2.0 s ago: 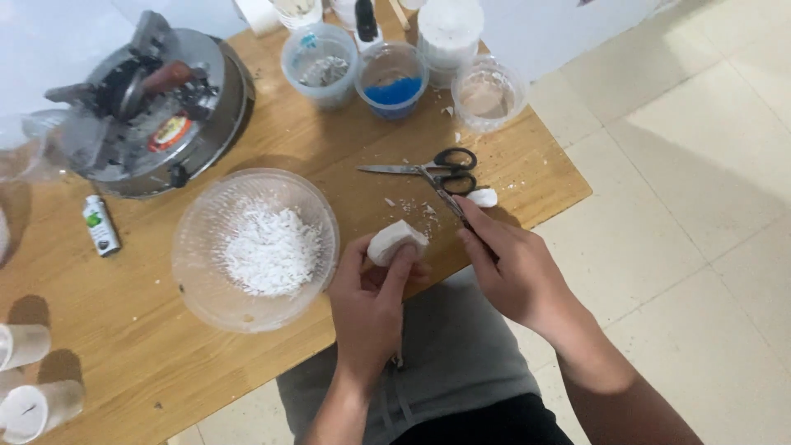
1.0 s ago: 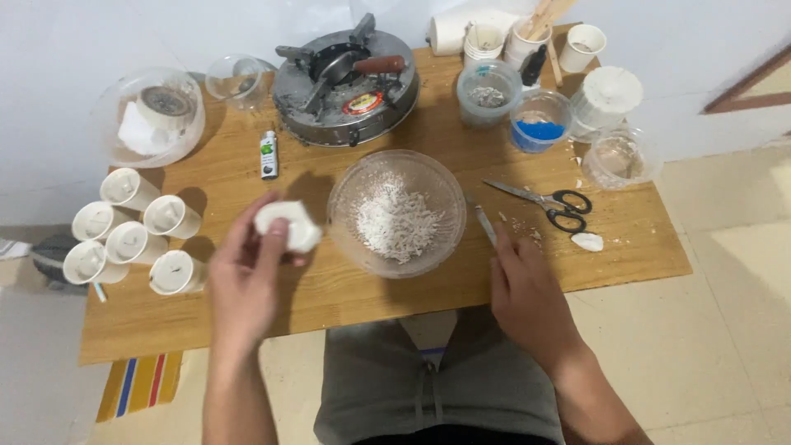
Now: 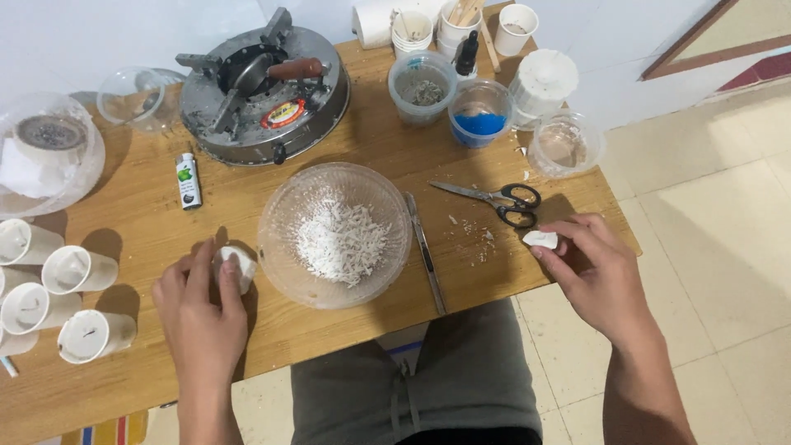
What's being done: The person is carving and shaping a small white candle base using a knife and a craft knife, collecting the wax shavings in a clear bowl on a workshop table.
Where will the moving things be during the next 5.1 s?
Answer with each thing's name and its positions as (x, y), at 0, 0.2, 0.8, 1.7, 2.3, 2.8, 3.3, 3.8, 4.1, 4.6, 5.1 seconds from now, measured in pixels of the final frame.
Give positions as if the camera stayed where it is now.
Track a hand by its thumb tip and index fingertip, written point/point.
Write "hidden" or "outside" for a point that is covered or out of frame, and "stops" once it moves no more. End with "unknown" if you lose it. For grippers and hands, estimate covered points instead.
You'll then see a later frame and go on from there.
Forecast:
black-handled scissors: (493, 199) (493, 199) (490, 198) (412, 149) stops
left hand: (225, 268)/(208, 242) (215, 324)/(214, 306) (458, 321)/(466, 302) (467, 355)/(474, 332) (469, 236)/(445, 183) (478, 200)/(456, 175) (504, 231)/(487, 200) (474, 267)/(470, 236) (470, 285)/(465, 257) (481, 267)/(459, 229) (501, 247)/(487, 211)
right hand: (537, 251)/(540, 231) (548, 247)/(550, 226) (516, 218)/(514, 180) (444, 164)/(462, 151) (486, 232)/(461, 206) (527, 205)/(523, 177) (532, 205)/(512, 181) (470, 222)/(444, 187) (514, 222)/(486, 195) (527, 259)/(493, 233) (559, 267)/(553, 227)

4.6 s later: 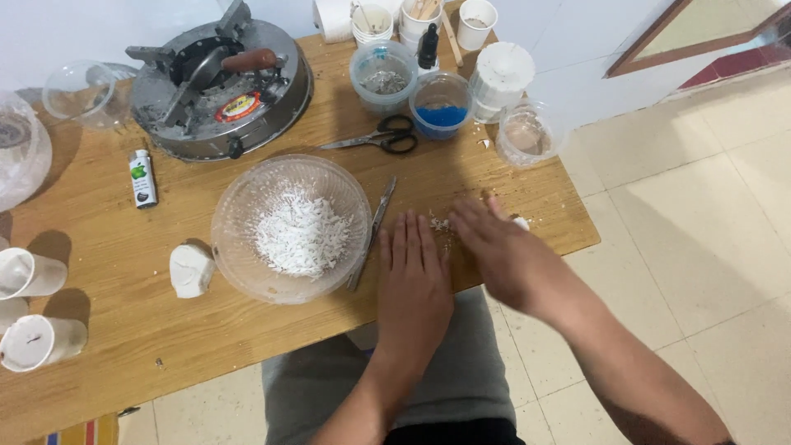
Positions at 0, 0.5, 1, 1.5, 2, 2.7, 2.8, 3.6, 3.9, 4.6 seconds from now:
left hand: (445, 257)/(423, 219) (464, 237)/(451, 201) (484, 263)/(488, 229) (480, 251)/(486, 232) (485, 242)/(506, 228) (488, 254)/(508, 244) (477, 262)/(488, 244) (499, 308)/(502, 271) (497, 215)/(499, 190) (460, 275)/(454, 241)
right hand: (489, 248)/(457, 223) (517, 253)/(511, 213) (540, 303)/(523, 286) (479, 291)/(464, 293) (478, 281)/(476, 288) (474, 277)/(470, 270) (471, 271)/(464, 266) (477, 271)/(454, 259) (483, 267)/(470, 259) (479, 281)/(472, 277)

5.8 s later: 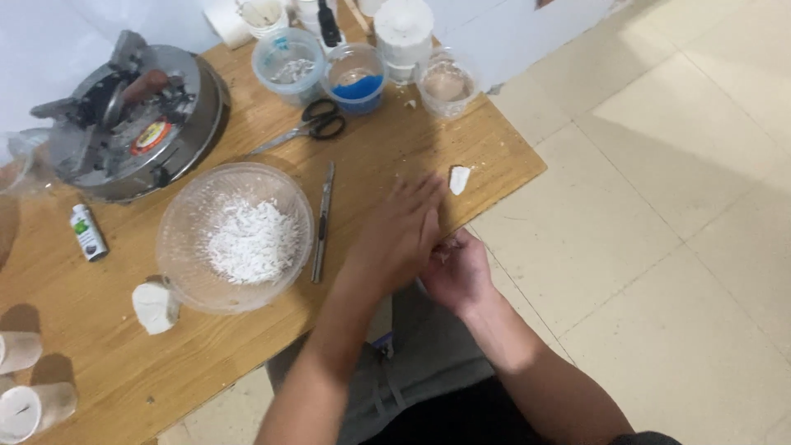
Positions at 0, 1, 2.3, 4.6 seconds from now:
left hand: (435, 209)/(445, 188) (546, 324)/(530, 309) (574, 128)/(564, 78) (581, 238)/(579, 258)
right hand: (441, 235)/(441, 237) (526, 236)/(501, 212) (563, 58)/(551, 45) (646, 187)/(643, 186)

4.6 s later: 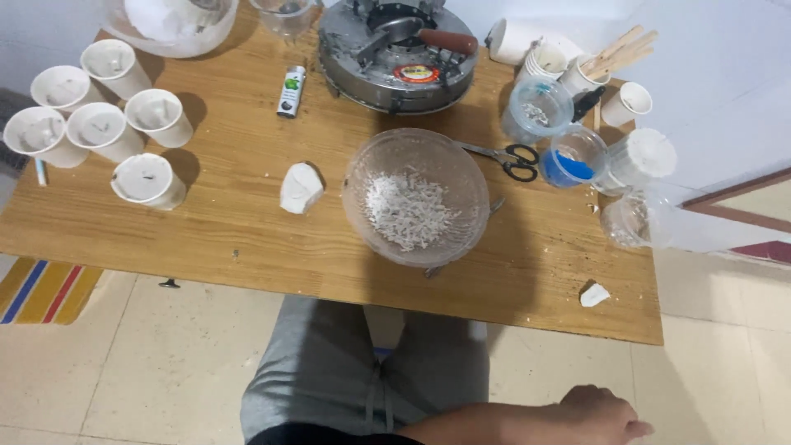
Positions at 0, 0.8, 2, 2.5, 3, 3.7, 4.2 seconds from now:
small white wax piece: (595, 294) (595, 294) (595, 292) (421, 88) outside outside outside
metal craft knife: (467, 237) (484, 234) (692, 238) (537, 63) outside outside outside
left hand: (653, 426)/(625, 437) (545, 432)/(548, 434) (619, 305)/(608, 284) (426, 88)/(439, 73) outside outside outside
right hand: (700, 422)/(695, 419) (480, 256)/(481, 240) (733, 259)/(713, 260) (559, 80)/(550, 70) outside outside outside

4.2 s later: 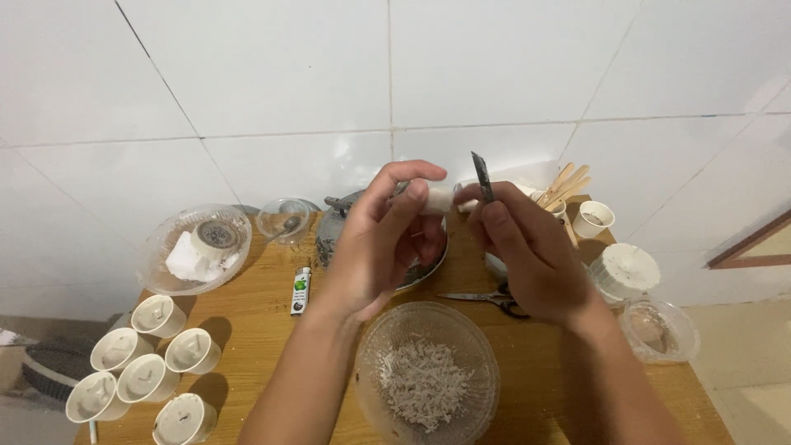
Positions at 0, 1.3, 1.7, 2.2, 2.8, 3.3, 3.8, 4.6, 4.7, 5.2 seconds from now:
small white wax piece: (436, 197) (424, 172) (414, 170) (419, 174) (421, 173) (420, 173) (421, 175) (411, 169) (412, 168) (434, 178)
metal craft knife: (486, 189) (499, 171) (492, 167) (490, 174) (488, 187) (480, 195) (477, 194) (457, 176) (457, 176) (478, 192)
left hand: (422, 184)/(441, 182) (430, 190)/(422, 166) (420, 186)/(414, 161) (424, 189)/(420, 166) (426, 190)/(421, 166) (425, 187)/(420, 166) (425, 187)/(420, 166) (415, 183)/(411, 164) (416, 184)/(410, 163) (437, 198)/(440, 160)
right hand: (491, 204)/(456, 205) (492, 194)/(471, 151) (488, 181)/(456, 154) (485, 200)/(440, 184) (487, 219)/(444, 195) (483, 235)/(438, 190) (481, 245)/(435, 178) (468, 211)/(441, 164) (468, 216)/(442, 165) (500, 198)/(460, 199)

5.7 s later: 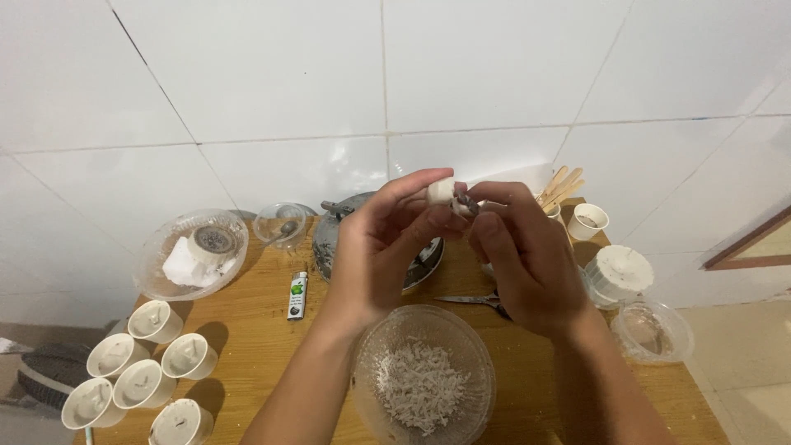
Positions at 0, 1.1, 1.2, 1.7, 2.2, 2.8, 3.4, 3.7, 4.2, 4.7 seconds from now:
small white wax piece: (440, 190) (451, 211) (452, 213) (451, 212) (454, 213) (454, 216) (451, 224) (451, 228) (443, 225) (443, 228)
metal craft knife: (467, 205) (470, 231) (471, 233) (471, 236) (470, 235) (473, 235) (472, 238) (471, 238) (464, 249) (465, 238)
left hand: (446, 211)/(450, 175) (450, 230)/(457, 197) (448, 232)/(455, 199) (450, 233)/(441, 206) (448, 235)/(442, 207) (449, 238)/(440, 207) (446, 245)/(442, 215) (442, 249)/(438, 217) (437, 245)/(433, 214) (434, 248)/(433, 214)
right hand: (489, 217)/(467, 196) (481, 243)/(468, 178) (483, 243)/(467, 177) (483, 248)/(462, 188) (483, 248)/(463, 186) (488, 245)/(462, 191) (487, 253)/(463, 203) (484, 251)/(462, 207) (479, 260)/(454, 201) (479, 252)/(454, 204)

